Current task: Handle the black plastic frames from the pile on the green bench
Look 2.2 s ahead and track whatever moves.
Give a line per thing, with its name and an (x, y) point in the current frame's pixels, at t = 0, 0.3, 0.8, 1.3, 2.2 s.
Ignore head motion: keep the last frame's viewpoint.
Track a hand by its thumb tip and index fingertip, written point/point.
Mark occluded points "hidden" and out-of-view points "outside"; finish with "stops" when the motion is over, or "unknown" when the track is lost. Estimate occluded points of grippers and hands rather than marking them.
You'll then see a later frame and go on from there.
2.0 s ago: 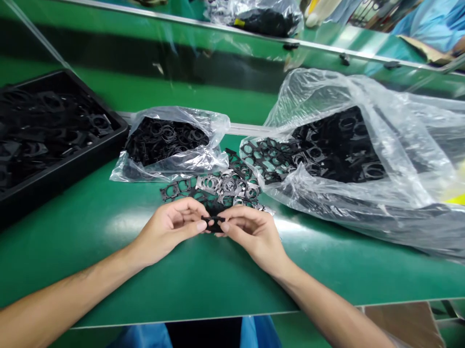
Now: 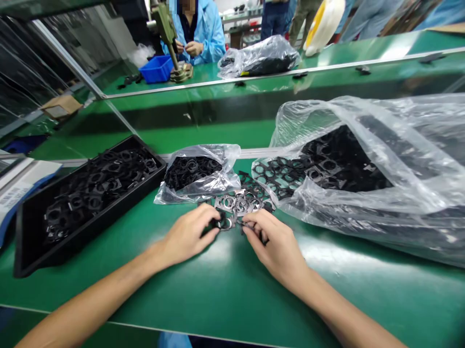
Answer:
black plastic frame: (243, 223) (239, 226) (227, 257) (229, 246) (235, 243)
handful of black plastic frames: hidden hidden hidden (207, 168) (194, 220)
left hand: (214, 227)/(219, 222) (215, 221)/(223, 216) (212, 186)/(216, 171) (207, 159)/(204, 161) (197, 230)/(194, 217)
right hand: (249, 224)/(240, 225) (249, 223)/(240, 223) (230, 249)/(221, 253) (234, 239)/(225, 242) (234, 241)/(222, 241)

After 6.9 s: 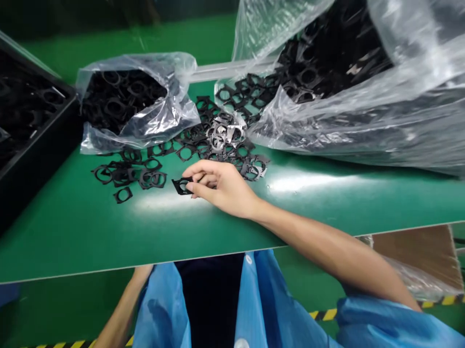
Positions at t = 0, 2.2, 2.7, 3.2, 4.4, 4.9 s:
black plastic frame: (184, 186) (176, 195) (175, 191) (173, 183) (173, 172) (174, 170)
right hand: (187, 187)/(184, 181) (179, 191)/(178, 184) (178, 189)/(179, 181) (172, 181)/(179, 175) (175, 164)/(175, 165) (177, 173)/(177, 174)

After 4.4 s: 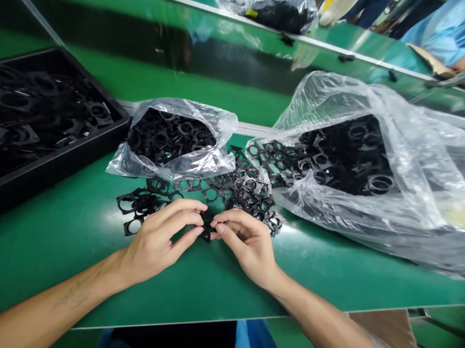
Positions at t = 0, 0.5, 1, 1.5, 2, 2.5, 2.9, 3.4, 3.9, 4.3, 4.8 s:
black plastic frame: (208, 228) (208, 224) (212, 219) (211, 221) (211, 221) (212, 223) (212, 226) stops
left hand: (198, 224)/(202, 227) (196, 218)/(202, 216) (197, 217)/(207, 211) (197, 221)/(208, 220) (197, 222)/(208, 220) (200, 224)/(206, 222) (198, 227)/(204, 227) (198, 228)/(206, 229) stops
right hand: (216, 224)/(213, 221) (213, 230)/(212, 231) (221, 221)/(223, 225) (217, 221)/(220, 224) (217, 220)/(220, 224) (215, 225)/(217, 226) (218, 228)/(223, 229) (219, 228)/(220, 226) (216, 230)/(219, 229) stops

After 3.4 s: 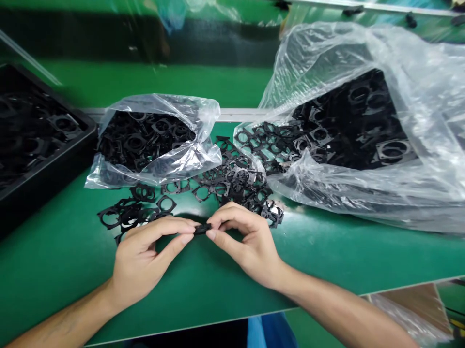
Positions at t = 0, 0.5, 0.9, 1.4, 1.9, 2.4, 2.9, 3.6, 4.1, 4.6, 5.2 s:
left hand: (187, 232)/(195, 232) (186, 231)/(193, 232) (188, 231)/(194, 232) (187, 233)/(193, 234) (187, 231)/(193, 230) (188, 232)/(191, 235) (180, 232)/(197, 233) (185, 229)/(192, 231) (192, 234)/(195, 232) (193, 240)/(195, 233) (197, 239)/(196, 243)
right hand: (207, 230)/(207, 227) (201, 233)/(207, 231) (206, 232)/(208, 232) (210, 230)/(206, 232) (206, 228)/(204, 231) (206, 231)/(207, 236) (202, 231)/(207, 229) (199, 236)/(198, 235) (206, 234)/(203, 237) (204, 225)/(208, 238) (206, 233)/(198, 237)

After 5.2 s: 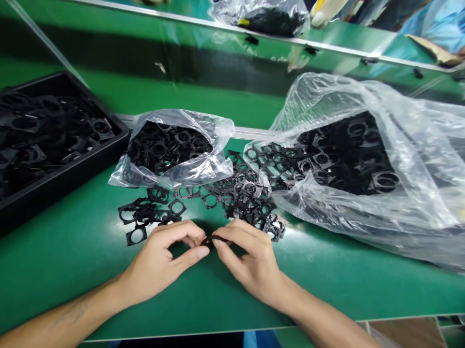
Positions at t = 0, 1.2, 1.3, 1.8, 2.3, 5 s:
black plastic frame: (213, 241) (210, 236) (210, 237) (211, 238) (211, 241) (216, 250)
left hand: (205, 243)/(205, 247) (204, 237)/(207, 246) (204, 238)/(204, 251) (202, 236)/(201, 249) (202, 240)/(197, 259) unknown
right hand: (215, 238)/(208, 240) (208, 238)/(214, 255) (209, 237)/(219, 255) (208, 240)/(217, 255) (213, 243)/(208, 251) (214, 259)/(207, 250)

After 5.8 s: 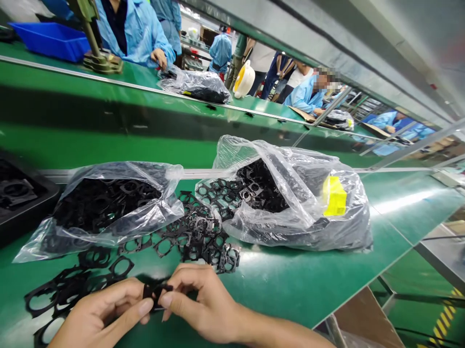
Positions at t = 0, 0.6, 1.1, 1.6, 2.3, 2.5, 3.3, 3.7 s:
black plastic frame: (156, 294) (155, 285) (154, 284) (153, 286) (153, 290) (153, 291) (155, 291) (157, 294)
right hand: (151, 307)/(163, 315) (154, 281)/(157, 305) (152, 283)/(157, 305) (150, 285)/(151, 305) (151, 287)/(154, 291) (151, 288)/(153, 286) (142, 294)/(158, 298) (143, 305)/(158, 302)

